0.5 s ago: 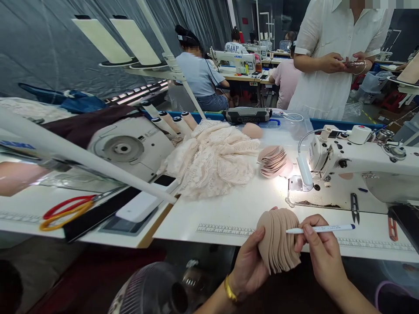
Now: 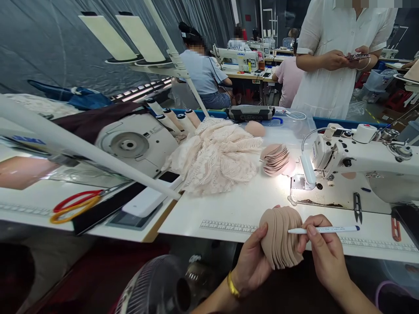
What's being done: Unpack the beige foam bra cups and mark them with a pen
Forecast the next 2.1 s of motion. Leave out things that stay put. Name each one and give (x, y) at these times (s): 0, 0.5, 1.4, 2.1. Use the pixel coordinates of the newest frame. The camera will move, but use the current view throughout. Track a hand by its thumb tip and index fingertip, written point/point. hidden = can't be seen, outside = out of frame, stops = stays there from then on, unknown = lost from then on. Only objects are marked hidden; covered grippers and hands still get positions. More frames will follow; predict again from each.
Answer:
right hand: (310, 226)/(304, 232) (313, 229)/(305, 231) (307, 231)/(300, 238) (302, 233)/(295, 239)

